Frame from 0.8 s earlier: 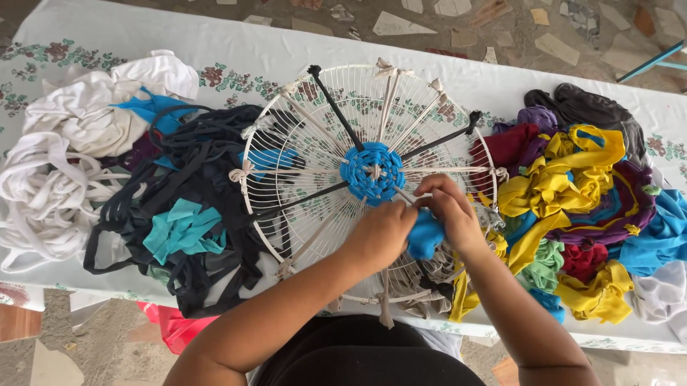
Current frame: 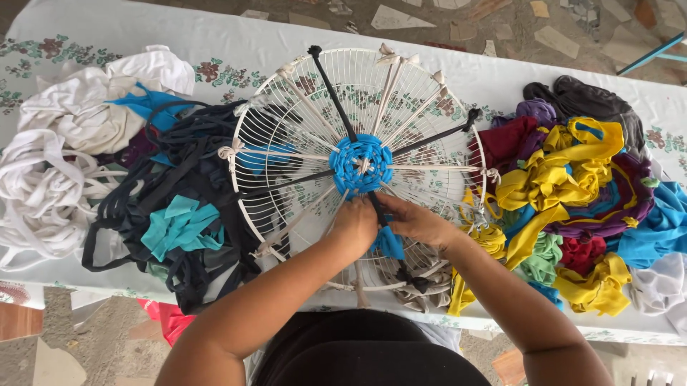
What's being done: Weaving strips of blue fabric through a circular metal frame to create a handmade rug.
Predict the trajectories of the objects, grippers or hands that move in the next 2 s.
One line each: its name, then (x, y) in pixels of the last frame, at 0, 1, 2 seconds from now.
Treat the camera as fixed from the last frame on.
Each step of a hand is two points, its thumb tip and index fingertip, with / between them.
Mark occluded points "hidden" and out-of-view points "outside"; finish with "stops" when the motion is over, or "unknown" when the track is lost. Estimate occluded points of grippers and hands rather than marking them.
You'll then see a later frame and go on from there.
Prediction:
blue fabric strip: (389, 242) (418, 190) (416, 209)
left hand: (375, 223)/(365, 207) (356, 223)/(370, 201) (358, 225)/(372, 199)
right hand: (384, 230)/(371, 193) (447, 162)/(438, 155) (442, 201)/(434, 184)

